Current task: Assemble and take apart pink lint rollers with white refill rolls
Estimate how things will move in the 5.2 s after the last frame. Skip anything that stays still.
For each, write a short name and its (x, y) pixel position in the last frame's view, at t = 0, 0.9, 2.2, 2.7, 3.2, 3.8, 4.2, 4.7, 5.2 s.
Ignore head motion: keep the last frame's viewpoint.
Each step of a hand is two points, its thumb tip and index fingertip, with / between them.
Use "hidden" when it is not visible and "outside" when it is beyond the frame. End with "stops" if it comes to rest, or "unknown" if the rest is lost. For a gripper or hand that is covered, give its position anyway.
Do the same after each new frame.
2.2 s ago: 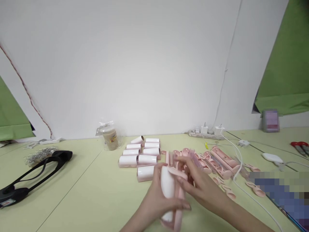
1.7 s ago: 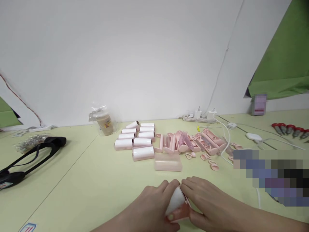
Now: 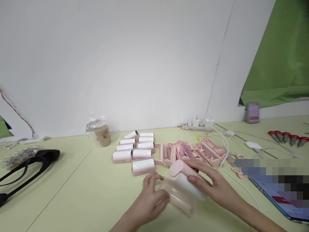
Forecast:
white refill roll: (189, 187) (177, 206) (180, 214) stops
pink roller housing: (188, 173) (177, 194) (181, 202) (181, 202) stops
translucent pink roller cover: (178, 197) (177, 214) (179, 218) (179, 217) stops
translucent pink handle tube: hidden hidden hidden hidden hidden (192, 184) (189, 190) (187, 189) (191, 192)
left hand: (166, 197)/(170, 197) (178, 224)/(166, 192) (174, 220)/(172, 193) (172, 218)/(174, 197) (172, 218)/(174, 197) (174, 219)/(168, 187) (176, 218)/(176, 194) stops
right hand: (190, 176)/(183, 162) (175, 200)/(163, 185) (161, 141)/(162, 143) (157, 152)/(157, 149) (185, 142)/(186, 139) (197, 183)/(186, 179) (195, 192)/(182, 185) (193, 193)/(178, 192) (182, 189)/(190, 189)

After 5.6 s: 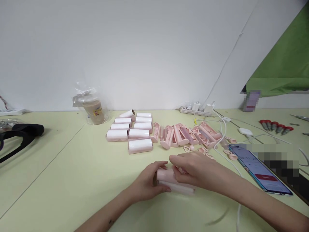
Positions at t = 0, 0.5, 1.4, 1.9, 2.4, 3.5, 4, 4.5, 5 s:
white refill roll: (177, 188) (167, 191) (174, 195) hidden hidden (117, 190) (91, 147) (98, 147) (102, 165)
pink roller housing: (174, 177) (167, 181) (177, 186) (177, 188) (178, 190) (119, 179) (90, 140) (95, 141) (100, 158)
translucent pink roller cover: (177, 191) (167, 196) (174, 199) hidden hidden (118, 195) (90, 149) (98, 150) (103, 168)
translucent pink handle tube: (180, 169) (169, 173) (172, 172) (173, 179) (175, 181) hidden (84, 129) (84, 130) (87, 149)
pink handle cap with loop: hidden hidden (202, 153) (189, 168) (189, 167) (101, 162) (78, 117) (77, 119) (78, 138)
left hand: (170, 191)/(167, 164) (159, 200)/(154, 159) (183, 173)/(173, 178) (195, 196)/(175, 179) (162, 160)/(176, 181) (116, 155)/(111, 170) (89, 118)/(86, 121) (98, 140)/(94, 140) (102, 154)/(97, 156)
right hand: (180, 167)/(183, 172) (213, 146)/(208, 147) (198, 153)/(194, 150) (173, 175)/(171, 166) (172, 169)/(176, 172) unknown

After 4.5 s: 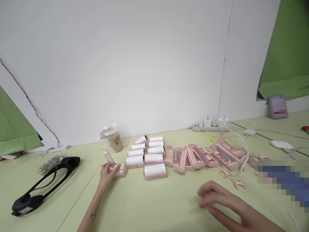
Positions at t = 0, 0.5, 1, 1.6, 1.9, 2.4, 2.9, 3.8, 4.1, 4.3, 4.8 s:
white refill roll: (119, 173) (124, 192) (134, 181) stops
pink roller housing: (117, 168) (122, 185) (133, 175) stops
translucent pink roller cover: (120, 176) (125, 195) (134, 184) stops
translucent pink handle tube: (109, 159) (111, 175) (129, 164) stops
pink handle cap with loop: (105, 150) (105, 166) (125, 154) stops
white refill roll: (155, 170) (155, 172) (192, 201) (199, 185) (206, 181) (206, 184) (198, 200) (190, 201) (190, 200) (191, 199) (183, 182)
translucent pink roller cover: (155, 176) (155, 178) (190, 209) (198, 185) (191, 178) (172, 189) stops
round pink roll end plug: hidden hidden hidden hidden hidden (193, 182) (192, 186) (188, 196) (189, 196) (189, 192) hidden
left hand: (120, 166)/(116, 167) (123, 180)/(119, 183) (158, 196)/(145, 172) (193, 161)/(182, 164) (178, 155)/(176, 158) (159, 181)/(158, 176) (196, 207)/(181, 177) (202, 211)/(186, 186) (199, 205)/(185, 185) (198, 207)/(186, 187) (177, 164)/(170, 162)
right hand: (203, 206)/(194, 204) (161, 177)/(158, 171) (200, 223)/(185, 190) (200, 167)/(186, 178) (202, 168)/(193, 172) (199, 175)/(192, 174) (199, 219)/(192, 190) (203, 220)/(189, 204) (201, 207)/(189, 200) (204, 208)/(192, 203) (194, 188)/(191, 187)

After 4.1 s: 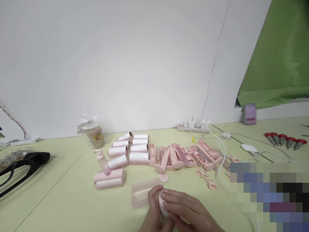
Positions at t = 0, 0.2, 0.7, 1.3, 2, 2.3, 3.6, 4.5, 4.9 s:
white refill roll: (164, 206) (165, 205) (157, 187) (170, 173) (140, 166) (139, 166) (186, 205) (169, 210) (196, 193)
pink roller housing: (163, 160) (163, 160) (163, 160) (163, 160) (163, 160) (163, 159) (198, 211) (180, 203) (195, 177)
round pink roll end plug: (164, 200) (164, 196) hidden hidden (143, 180) (145, 181) hidden hidden hidden
round pink roll end plug: (164, 177) (164, 177) (167, 180) (177, 179) hidden hidden hidden hidden hidden
left hand: (173, 210)/(162, 188) (171, 211)/(162, 189) (155, 167)/(149, 164) (164, 153)/(171, 160) (133, 151)/(141, 153) (132, 150)/(136, 151) outside/(189, 189) (178, 221)/(172, 184) (141, 205)/(138, 172)
right hand: (174, 212)/(163, 206) (176, 214)/(166, 209) (171, 189)/(168, 187) (180, 188)/(177, 185) (169, 152)/(168, 152) (165, 143)/(167, 147) (208, 213)/(201, 205) (179, 217)/(172, 204) (192, 175)/(186, 163)

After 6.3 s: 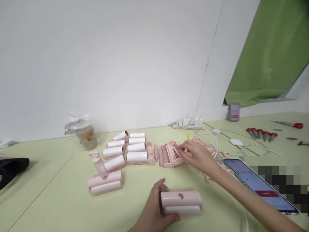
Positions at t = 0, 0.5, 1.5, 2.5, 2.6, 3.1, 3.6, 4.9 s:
pink roller housing: (182, 198) (181, 198) (179, 199) (175, 196) (175, 196) (186, 201) (184, 201) (183, 203)
translucent pink handle tube: (178, 151) (187, 149) (183, 184) (174, 184) (174, 184) (179, 181) (180, 179) (183, 188)
pink handle cap with loop: hidden hidden hidden hidden hidden hidden (186, 162) (184, 173)
left hand: (176, 222)/(165, 181) (175, 218)/(165, 182) (176, 218)/(168, 187) (170, 224)/(154, 172) (169, 225)/(150, 165) (200, 183)/(197, 184) (188, 188)/(193, 191) (190, 177)/(183, 180)
right hand: (178, 153)/(177, 154) (183, 147)/(187, 151) (197, 196)/(182, 186) (208, 172)/(206, 173) (204, 170)/(202, 170) (197, 162)/(193, 162) (187, 169)/(182, 152) (181, 178)/(180, 178)

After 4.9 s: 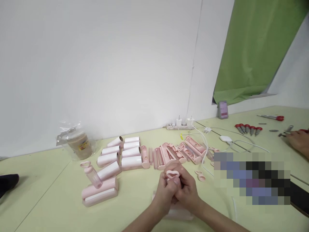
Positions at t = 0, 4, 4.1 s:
translucent pink handle tube: (173, 190) (164, 195) (161, 198)
pink handle cap with loop: (173, 175) (164, 186) (162, 188)
left hand: (177, 179)/(173, 182) (181, 198)/(178, 199) (176, 208)/(167, 185)
right hand: (170, 180)/(169, 180) (174, 204)/(161, 181) unknown

